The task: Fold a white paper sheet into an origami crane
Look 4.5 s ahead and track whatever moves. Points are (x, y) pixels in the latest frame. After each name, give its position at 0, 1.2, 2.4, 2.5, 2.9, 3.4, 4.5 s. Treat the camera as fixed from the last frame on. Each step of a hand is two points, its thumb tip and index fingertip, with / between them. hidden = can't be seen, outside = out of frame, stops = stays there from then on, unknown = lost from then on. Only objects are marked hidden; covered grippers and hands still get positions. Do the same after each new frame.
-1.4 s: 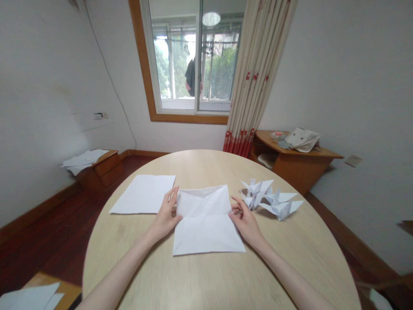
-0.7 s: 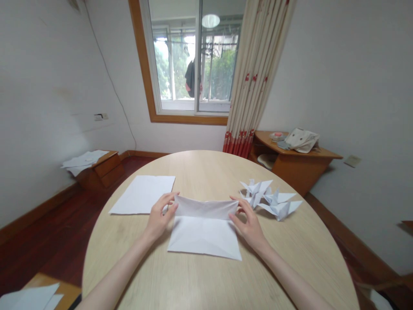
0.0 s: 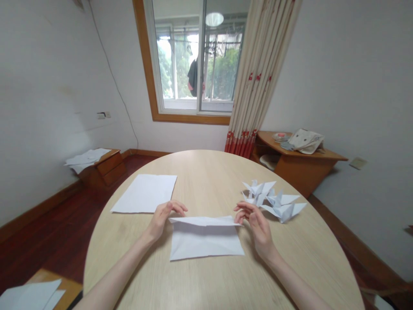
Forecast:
white paper sheet: (206, 234) (207, 239) (210, 230) (209, 230) (209, 230) (210, 230) (208, 225)
left hand: (171, 202)/(184, 218) (201, 244)/(207, 231) (208, 240)/(209, 219) (208, 241)/(206, 217) (207, 242)/(199, 214) (202, 253)/(203, 214) (195, 230)/(198, 215)
right hand: (252, 212)/(239, 205) (222, 239)/(208, 224) (213, 236)/(210, 216) (214, 237)/(211, 217) (217, 238)/(217, 215) (219, 241)/(218, 216) (219, 245)/(217, 218)

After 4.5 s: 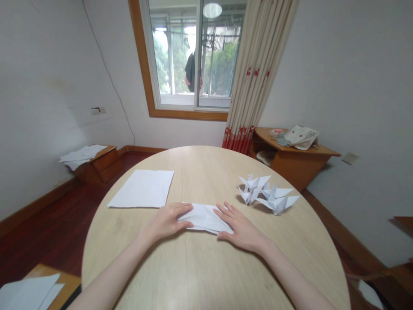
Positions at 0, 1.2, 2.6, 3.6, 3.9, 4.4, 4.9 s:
white paper sheet: (205, 218) (206, 227) (201, 223) (206, 222) stops
left hand: (191, 223)/(194, 208) (182, 204)/(183, 189) (188, 218)/(197, 206) (188, 217)/(195, 214) (189, 220)/(197, 217) (191, 216)/(194, 217) (186, 211)/(188, 195)
right hand: (215, 236)/(214, 211) (231, 213)/(224, 203) (212, 231)/(206, 218) (222, 220)/(216, 210) (224, 216)/(218, 208) (224, 216)/(220, 208) (224, 215)/(226, 199)

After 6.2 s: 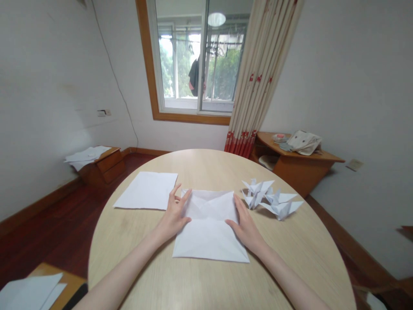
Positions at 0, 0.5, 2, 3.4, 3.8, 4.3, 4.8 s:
white paper sheet: (210, 224) (209, 226) (211, 236) (209, 228) stops
left hand: (187, 217)/(191, 189) (184, 208)/(182, 183) (197, 223)/(199, 221) (204, 230)/(209, 216) (206, 232)/(208, 215) (207, 235)/(208, 215) (200, 249)/(206, 217)
right hand: (229, 217)/(234, 194) (234, 214)/(246, 190) (231, 221)/(228, 226) (217, 229)/(207, 215) (215, 229)/(208, 213) (213, 232)/(211, 214) (215, 235)/(211, 215)

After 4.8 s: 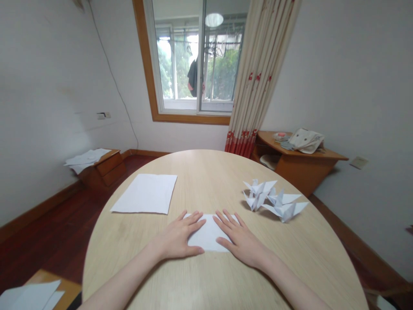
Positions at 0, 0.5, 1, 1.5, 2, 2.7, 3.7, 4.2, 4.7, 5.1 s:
white paper sheet: (210, 232) (210, 233) (209, 235) (210, 235) (210, 234) (213, 238) (210, 249) (210, 241) (207, 239) (206, 240)
left hand: (201, 254)/(207, 221) (202, 252)/(207, 222) (199, 252)/(208, 222) (196, 252)/(208, 226) (196, 247)/(209, 230) (198, 229)/(208, 218) (188, 217)/(196, 209) (187, 214)/(196, 213) (195, 226)/(202, 219) (194, 227)/(201, 220)
right hand: (216, 239)/(212, 218) (215, 254)/(212, 219) (216, 253)/(213, 221) (217, 250)/(211, 224) (216, 254)/(213, 223) (229, 231)/(221, 218) (244, 225)/(229, 213) (237, 225)/(224, 218) (222, 237)/(212, 233) (218, 247)/(207, 236)

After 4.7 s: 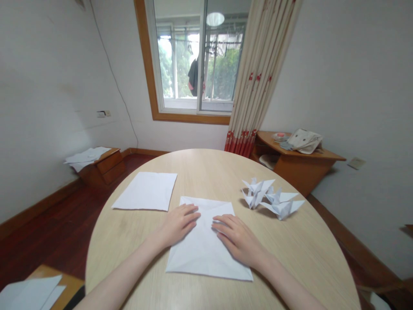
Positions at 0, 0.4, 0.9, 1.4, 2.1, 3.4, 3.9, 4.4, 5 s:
white paper sheet: (206, 235) (205, 236) (205, 238) (208, 239) (209, 238) (210, 238) (210, 242) (210, 250) (210, 257)
left hand: (195, 222)/(201, 216) (194, 223)/(200, 217) (192, 220)/(198, 217) (195, 223)/(197, 219) (190, 224)/(196, 201) (189, 226)/(193, 197) (188, 222)/(196, 198) (194, 230)/(206, 216) (201, 229)/(203, 230)
right hand: (220, 233)/(211, 229) (216, 243)/(206, 232) (219, 234)/(210, 227) (221, 228)/(214, 219) (223, 226)/(223, 203) (227, 224)/(229, 197) (224, 222)/(229, 197) (229, 230)/(218, 219) (230, 236)/(218, 238)

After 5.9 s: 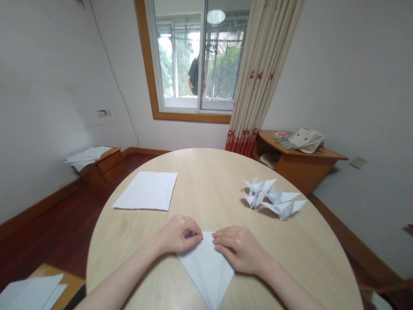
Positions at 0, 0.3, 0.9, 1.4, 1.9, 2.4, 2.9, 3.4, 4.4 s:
white paper sheet: (208, 260) (208, 256) (210, 235) stops
left hand: (202, 238)/(203, 243) (200, 236)/(204, 240) (202, 232)/(208, 218) stops
right hand: (216, 246)/(211, 249) (217, 246)/(208, 241) (217, 233)/(208, 220) (218, 233)/(210, 219) (224, 227)/(216, 218) (251, 218)/(240, 211) (247, 217)/(242, 218) (253, 216)/(241, 214) (222, 239)/(216, 216)

